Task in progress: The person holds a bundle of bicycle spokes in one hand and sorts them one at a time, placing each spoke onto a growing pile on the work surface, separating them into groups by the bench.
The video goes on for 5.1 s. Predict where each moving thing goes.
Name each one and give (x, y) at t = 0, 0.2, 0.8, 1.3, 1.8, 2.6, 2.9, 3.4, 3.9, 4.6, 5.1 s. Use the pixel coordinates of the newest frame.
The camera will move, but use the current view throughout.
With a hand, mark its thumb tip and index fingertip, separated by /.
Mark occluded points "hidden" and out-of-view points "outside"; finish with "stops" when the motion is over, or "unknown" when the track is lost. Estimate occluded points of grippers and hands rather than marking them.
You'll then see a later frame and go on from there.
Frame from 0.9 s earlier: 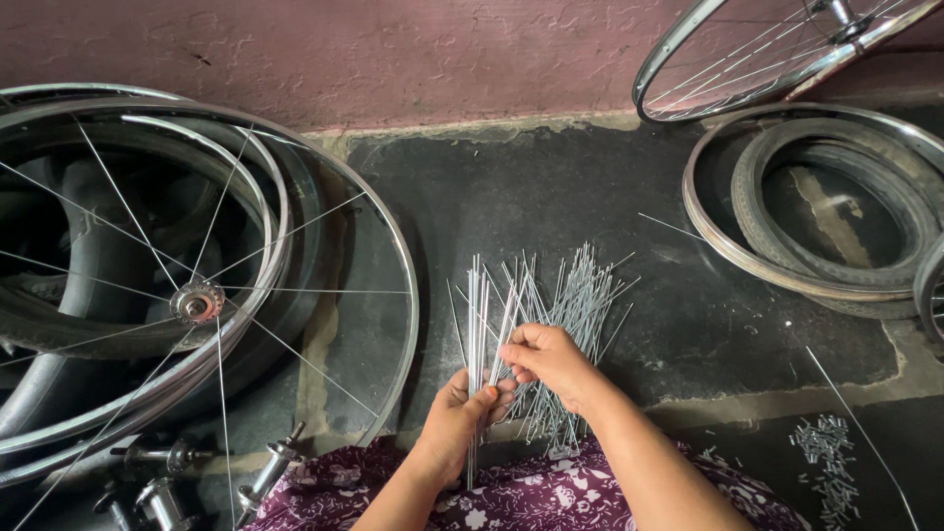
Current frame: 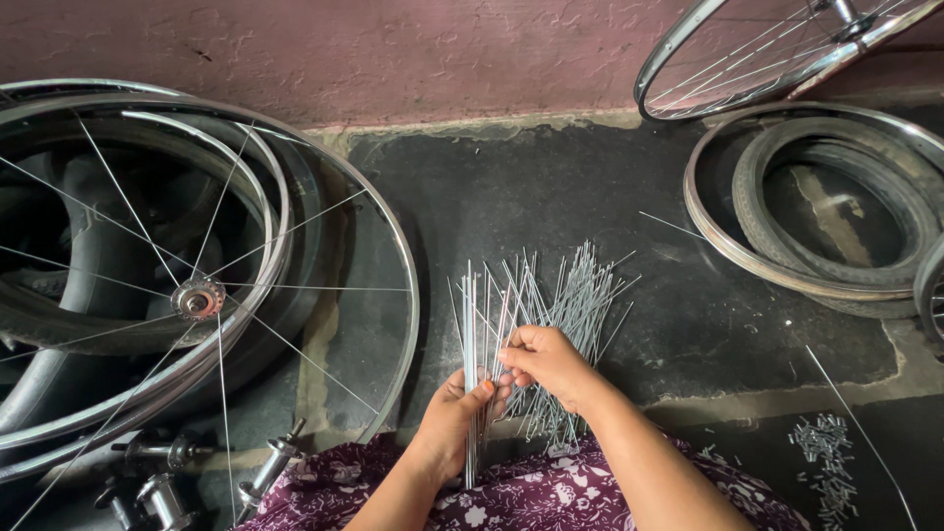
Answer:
bundle of bicycle spokes: (475, 366) (471, 366) (477, 367) (477, 370) (442, 361) (457, 367) (467, 364) (458, 364) (471, 361) (487, 361) (489, 363)
small bunch of spokes: hidden hidden hidden (504, 352) (538, 347) hidden hidden hidden hidden hidden hidden
left hand: (489, 382)/(493, 376) (487, 382)/(488, 372) (491, 383)/(498, 374) (494, 388)/(498, 377) (461, 377)/(466, 367) (471, 374)/(477, 365) (483, 381)/(486, 366) (477, 378)/(481, 368) (487, 383)/(492, 371) (499, 395)/(508, 378) (499, 393)/(507, 376)
right hand: (502, 353)/(502, 358) (501, 355)/(502, 358) (502, 356)/(498, 357) (500, 357)/(501, 361) (534, 336)/(536, 344) (579, 318)/(572, 304) (577, 350)/(559, 337) (595, 286)/(585, 284) (560, 370)/(546, 362) (501, 356)/(503, 364) (503, 352)/(509, 363)

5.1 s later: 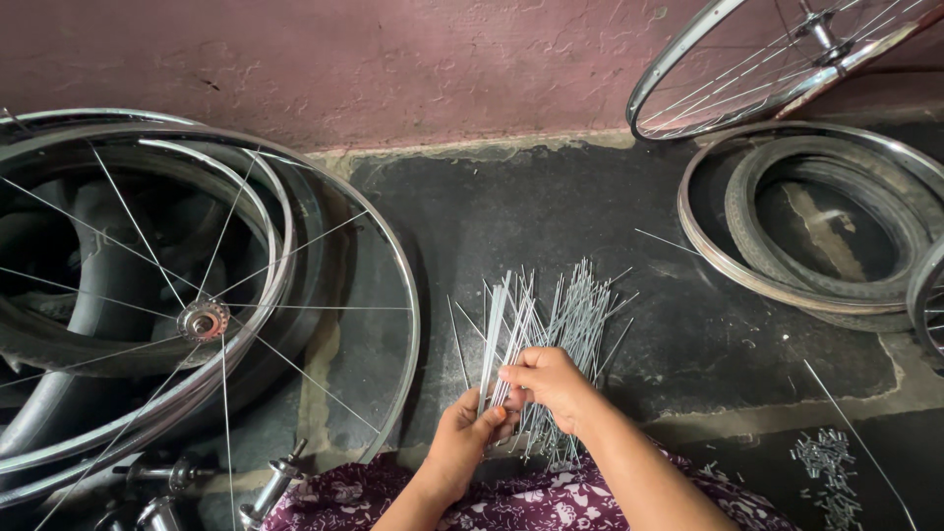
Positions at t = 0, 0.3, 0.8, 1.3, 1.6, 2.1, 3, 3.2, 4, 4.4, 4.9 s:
bundle of bicycle spokes: (490, 381) (494, 377) (489, 378) (485, 381) (472, 380) (459, 379) (455, 378) (467, 377) (493, 382) (459, 374) (494, 388)
left hand: (501, 411)/(508, 394) (501, 413)/(511, 395) (497, 408)/(507, 392) (495, 406)/(503, 388) (486, 398)/(492, 380) (476, 393)/(480, 375) (471, 392)/(476, 377) (473, 389)/(487, 380) (487, 397)/(511, 394) (462, 384)/(479, 374) (496, 404)/(512, 395)
right hand: (503, 370)/(510, 380) (503, 367)/(507, 374) (507, 362)/(508, 365) (507, 360)/(509, 365) (509, 355)/(510, 363) (578, 340)/(587, 343) (565, 358)/(560, 352) (564, 391)/(547, 382) (511, 351)/(514, 363) (575, 331)/(576, 340) (509, 360)/(497, 352)

